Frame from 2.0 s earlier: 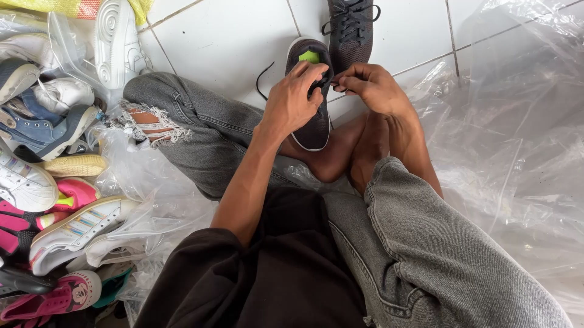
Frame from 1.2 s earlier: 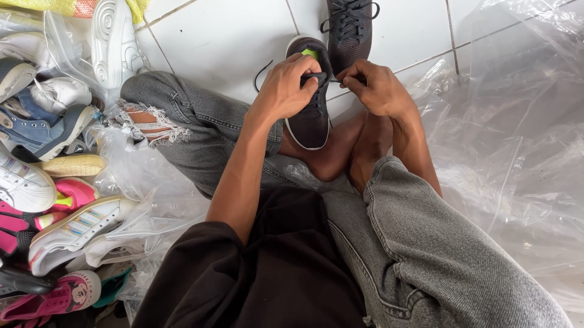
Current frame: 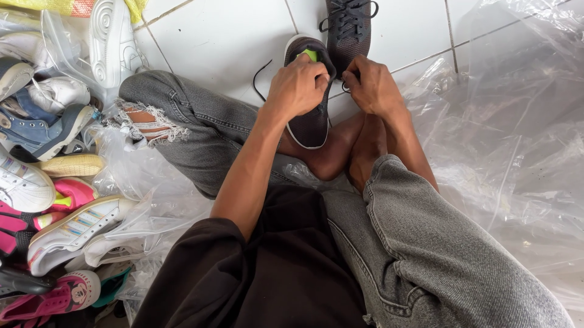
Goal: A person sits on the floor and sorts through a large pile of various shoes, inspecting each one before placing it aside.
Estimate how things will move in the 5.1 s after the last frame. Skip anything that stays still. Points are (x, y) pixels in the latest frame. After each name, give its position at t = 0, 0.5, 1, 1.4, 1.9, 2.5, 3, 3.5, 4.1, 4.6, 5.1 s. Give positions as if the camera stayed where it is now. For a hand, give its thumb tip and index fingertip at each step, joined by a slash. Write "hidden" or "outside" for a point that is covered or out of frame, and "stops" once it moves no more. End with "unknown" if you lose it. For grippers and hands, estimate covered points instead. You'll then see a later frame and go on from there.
dark sneaker with lime insole and black laces: (308, 91) (308, 91) (308, 91) (307, 92) (307, 91) (308, 91) (306, 92) (307, 90) (301, 67) (303, 65) (302, 72)
left hand: (323, 77)/(323, 80) (312, 77)/(315, 82) (315, 79)/(315, 82) (314, 81)/(316, 82) (329, 78)/(315, 76) (302, 63)/(312, 53) (279, 77)/(280, 77) (285, 83)/(288, 86) (291, 58)/(294, 64) (306, 85)/(317, 86) (286, 83)/(294, 95)
right hand: (347, 73)/(351, 78) (346, 72)/(351, 77) (333, 78)/(335, 81) (334, 84)/(333, 84) (332, 80)/(331, 81) (342, 79)/(341, 79) (328, 77)/(331, 84) (331, 79)/(332, 84) (326, 81)/(330, 87) (317, 99)/(320, 109) (351, 39)/(347, 37)

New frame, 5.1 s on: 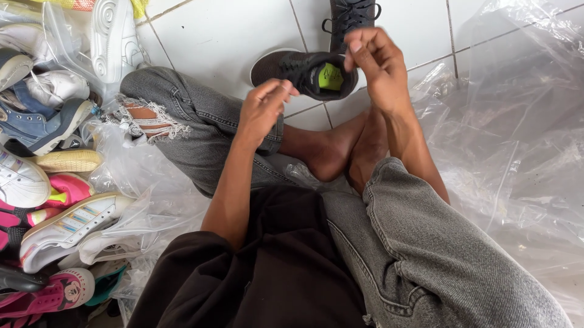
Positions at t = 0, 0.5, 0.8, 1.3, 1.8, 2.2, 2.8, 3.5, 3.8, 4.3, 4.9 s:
dark sneaker with lime insole and black laces: (304, 74) (285, 89) (283, 88) stops
left hand: (288, 85)/(296, 97) (282, 72)/(286, 81) (282, 61)/(291, 68) (264, 74)/(276, 80) (270, 103)/(275, 123) (278, 98)/(276, 101) (284, 64)/(281, 68) (284, 91)/(283, 77) (285, 88)/(282, 80) (278, 88)/(281, 83) (282, 93)/(283, 92)
right hand: (353, 43)/(350, 41) (318, 74)/(324, 53) (287, 86)/(285, 77) (295, 73)/(294, 68) (297, 65)/(301, 65) (297, 66)/(298, 65) (285, 92)/(282, 87) (286, 86)/(286, 87) (293, 83)/(287, 82) stops

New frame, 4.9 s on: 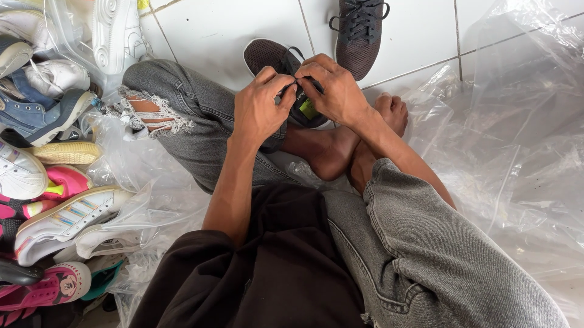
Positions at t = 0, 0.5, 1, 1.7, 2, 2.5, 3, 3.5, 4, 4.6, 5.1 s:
left hand: (290, 88)/(290, 87) (292, 82)/(294, 81) (296, 86)/(300, 82) (297, 87)/(299, 80) (299, 93)/(300, 88) (288, 91)/(293, 90) (275, 89)/(284, 79) (275, 98)/(275, 105) (274, 93)/(265, 102) (279, 82)/(272, 95) (293, 91)/(295, 86)
right hand: (301, 80)/(297, 74) (296, 90)/(296, 74) (316, 86)/(328, 85) (306, 87)/(307, 71) (304, 90)/(301, 79) (309, 80)/(312, 75) (311, 79)/(316, 74) (318, 76)/(318, 71) (322, 77)/(323, 74) (320, 81)/(320, 77) (314, 83)/(313, 78)

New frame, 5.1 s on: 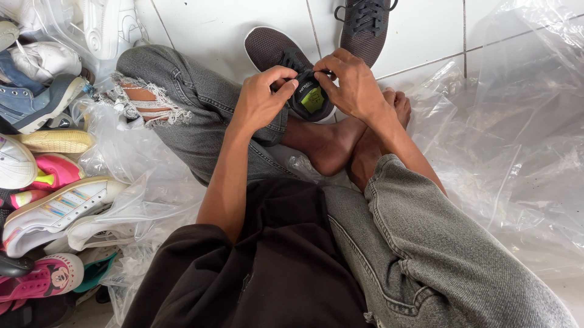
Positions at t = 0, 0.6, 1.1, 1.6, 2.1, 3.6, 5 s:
left hand: (296, 83)/(297, 77) (295, 83)/(296, 76) (299, 81)/(296, 87) (281, 89)/(281, 95) (280, 79)/(281, 91) (299, 57)/(298, 64) (295, 75)/(296, 80)
right hand: (317, 74)/(316, 69) (317, 73)/(317, 68) (319, 72)/(319, 69) (322, 70)/(322, 68) (328, 66)/(330, 67) (308, 82)/(304, 72) (311, 76)/(309, 70)

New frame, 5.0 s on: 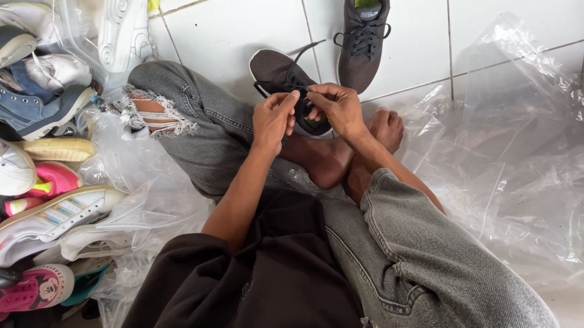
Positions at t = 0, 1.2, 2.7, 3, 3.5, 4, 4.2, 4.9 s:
dark sneaker with lime insole and black laces: (292, 93) (302, 102) (290, 99) (290, 98) (291, 98) (292, 98) (294, 98) (297, 96)
left hand: (297, 94)/(297, 98) (309, 96)/(310, 95) (305, 103)/(309, 100) (303, 100)/(308, 95) (295, 103)/(299, 94) (293, 98)/(299, 90) stops
right hand: (311, 95)/(309, 89) (321, 101)/(314, 96) (310, 107)/(312, 99) (314, 100)/(314, 98) (323, 97)/(324, 93) (330, 94)/(325, 87) (328, 93)/(329, 83) (333, 87)/(334, 83)

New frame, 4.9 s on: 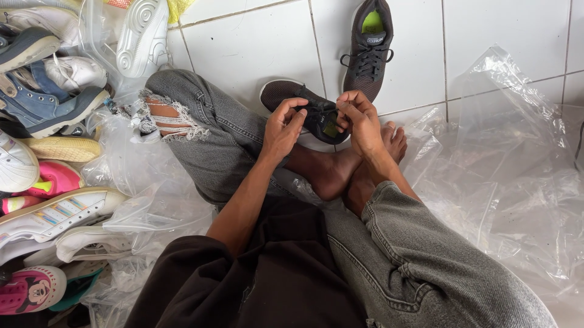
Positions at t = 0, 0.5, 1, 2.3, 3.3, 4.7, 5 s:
left hand: (303, 112)/(307, 103) (300, 111)/(306, 100) (300, 110)/(305, 99) (325, 106)/(323, 107) (299, 112)/(303, 123) (319, 117)/(320, 111) (316, 112)/(323, 110)
right hand: (340, 104)/(340, 100) (334, 110)/(330, 109) (327, 117)/(324, 116) (346, 95)/(338, 94) (326, 108)/(324, 105) (327, 111)/(327, 103) (326, 118)/(325, 107)

